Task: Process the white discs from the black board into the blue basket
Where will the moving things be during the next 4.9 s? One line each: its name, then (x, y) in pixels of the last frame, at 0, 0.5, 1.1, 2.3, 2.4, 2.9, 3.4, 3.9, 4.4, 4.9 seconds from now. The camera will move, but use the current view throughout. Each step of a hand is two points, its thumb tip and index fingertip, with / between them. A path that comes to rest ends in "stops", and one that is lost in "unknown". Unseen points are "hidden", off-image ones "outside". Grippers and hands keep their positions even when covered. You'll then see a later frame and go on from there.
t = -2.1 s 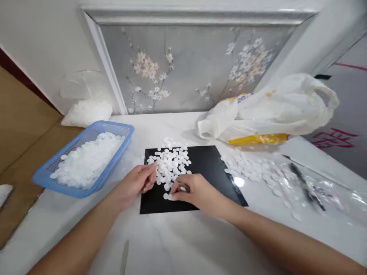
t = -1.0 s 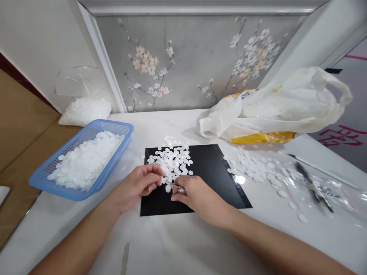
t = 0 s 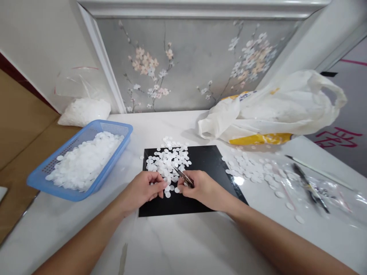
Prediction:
small metal thread snips: (185, 177) (185, 175) (183, 184) (181, 190) (182, 190) (195, 171) (183, 177) (178, 182) (178, 183) (197, 169)
left hand: (169, 184)/(164, 191) (160, 169)/(158, 185) (164, 188)/(166, 189) (167, 185)/(167, 191) (172, 187)/(170, 193) (179, 185)/(174, 193) (177, 182)/(175, 185) (174, 181)/(173, 185) (176, 182)/(175, 187) (163, 170)/(159, 177)
right hand: (183, 188)/(183, 190) (179, 179)/(176, 184) (179, 188)/(178, 190) (179, 200)/(178, 198) (178, 198)/(181, 198) (186, 171)/(181, 181) (185, 175)/(178, 186) (185, 184)/(175, 175) (183, 184)/(174, 179) (185, 170)/(188, 178)

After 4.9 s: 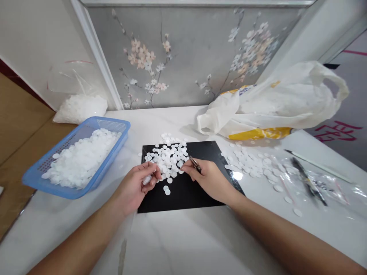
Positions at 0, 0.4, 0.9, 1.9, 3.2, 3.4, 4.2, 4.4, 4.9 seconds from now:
small metal thread snips: (195, 164) (187, 174) (189, 164) (197, 158) (183, 182) (182, 180) (228, 156) (213, 151) (197, 157)
left hand: (160, 166)/(156, 174) (163, 182)/(168, 185) (169, 193)/(166, 195) (167, 181)/(168, 183) (164, 189)/(164, 190) (165, 188)/(162, 190) (174, 190)/(172, 193) (173, 193)/(170, 195) (156, 168)/(153, 181)
right hand: (183, 166)/(186, 174) (177, 175)/(176, 174) (186, 172)/(186, 174) (187, 169)/(192, 168) (179, 190)/(178, 193) (177, 190)/(177, 192) (224, 168)/(230, 169) (204, 156)/(205, 160) (190, 163)/(193, 166)

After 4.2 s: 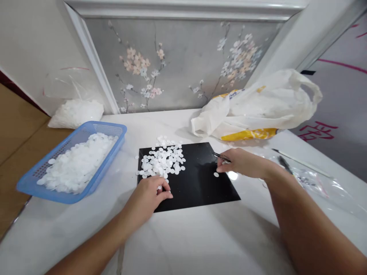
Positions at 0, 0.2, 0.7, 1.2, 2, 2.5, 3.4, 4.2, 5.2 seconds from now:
small metal thread snips: (221, 157) (208, 152) (192, 159) (189, 161) (193, 170) (191, 170) (195, 161) (191, 163) (220, 152)
handful of white discs: hidden hidden (146, 182) hidden hidden hidden (150, 178) (155, 186) hidden
left hand: (171, 192)/(169, 194) (170, 194)/(167, 196) (154, 170)/(151, 183) (164, 182)/(163, 182) (169, 183)/(168, 182) (171, 182)/(171, 180) (167, 172)/(160, 181) (162, 167)/(167, 176) (160, 175)/(165, 179)
right hand: (218, 168)/(223, 170) (199, 157)/(200, 161) (186, 165)/(189, 168) (179, 167)/(182, 169) (190, 181)/(191, 182) (187, 178)/(189, 180) (187, 168)/(189, 167) (180, 173)/(185, 174) (207, 156)/(220, 164)

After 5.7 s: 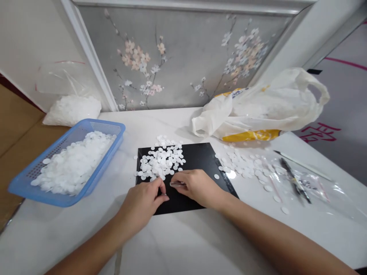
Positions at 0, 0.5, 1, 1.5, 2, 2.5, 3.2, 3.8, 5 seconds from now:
small metal thread snips: (178, 184) (190, 170) (195, 170) (194, 173) (191, 174) (206, 165) (187, 171) (181, 172) (189, 166)
handful of white discs: hidden (153, 188) (156, 192) (156, 193) hidden hidden (140, 180) hidden (144, 180)
left hand: (164, 196)/(162, 196) (169, 181)/(167, 186) (165, 172)/(170, 187) (165, 172)/(169, 187) (172, 184)/(172, 183) (170, 180)/(170, 185) (148, 163)/(142, 175) (158, 180)/(156, 185) (152, 164)/(153, 177)
right hand: (177, 186)/(174, 188) (185, 179)/(189, 182) (186, 175)/(186, 179) (186, 174)/(187, 180) (184, 180)/(185, 179) (205, 177)/(200, 178) (180, 174)/(180, 175) (181, 173)/(180, 176) (182, 169)/(183, 171)

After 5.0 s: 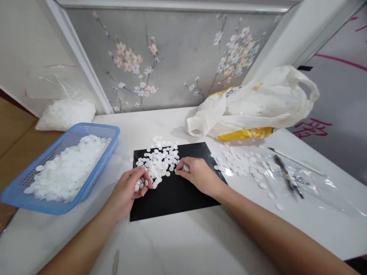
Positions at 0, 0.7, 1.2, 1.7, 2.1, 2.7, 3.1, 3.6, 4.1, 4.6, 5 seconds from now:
small metal thread snips: (185, 168) (190, 160) (186, 170) (191, 164) (122, 168) (59, 139) (92, 136) (195, 171) (183, 176) (177, 186) (178, 189)
handful of white discs: (139, 184) (146, 189) (147, 187) (142, 191) (137, 195) hidden hidden hidden hidden hidden hidden
small bunch of white discs: (186, 168) (190, 176) (187, 171) (194, 169) hidden hidden hidden hidden hidden hidden hidden
left hand: (147, 168)/(149, 181) (153, 170)/(158, 182) (163, 180)/(164, 184) (179, 185)/(176, 182) (142, 169)/(139, 178) (52, 131)/(63, 132) (80, 148)/(90, 140) (177, 178)/(179, 174) (173, 182)/(173, 179) (174, 184)/(175, 184) (176, 187)/(176, 188)
right hand: (178, 171)/(179, 173) (181, 158)/(176, 175) (179, 175)/(180, 175) (184, 172)/(188, 174) (127, 177)/(127, 178) (54, 144)/(65, 139) (73, 143)/(83, 153) (177, 176)/(184, 190) (188, 176)/(177, 170) (184, 189)/(172, 176) (184, 190)/(173, 178)

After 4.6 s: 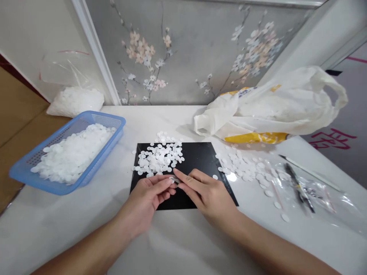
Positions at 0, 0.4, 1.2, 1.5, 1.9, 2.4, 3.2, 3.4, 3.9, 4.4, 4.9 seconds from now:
small metal thread snips: (177, 181) (177, 184) (178, 184) (178, 184) (180, 181) (196, 189) (241, 158) (225, 166) (179, 187) (182, 181) (184, 175)
left hand: (174, 178)/(175, 178) (175, 181)/(176, 183) (177, 181)/(177, 183) (177, 181)/(178, 183) (176, 180)/(175, 182) (177, 185)/(179, 185) (196, 254)/(210, 265) (171, 190)/(175, 177) (173, 192)/(176, 165) (161, 172)/(166, 172) (169, 183)/(170, 187)
right hand: (183, 184)/(173, 170) (184, 186)/(174, 173) (184, 186)/(174, 174) (185, 186)/(174, 175) (189, 184)/(177, 170) (180, 189)/(186, 188) (230, 156)/(233, 165) (201, 156)/(195, 160) (183, 183)/(169, 184) (209, 167)/(206, 170) (183, 177)/(180, 177)

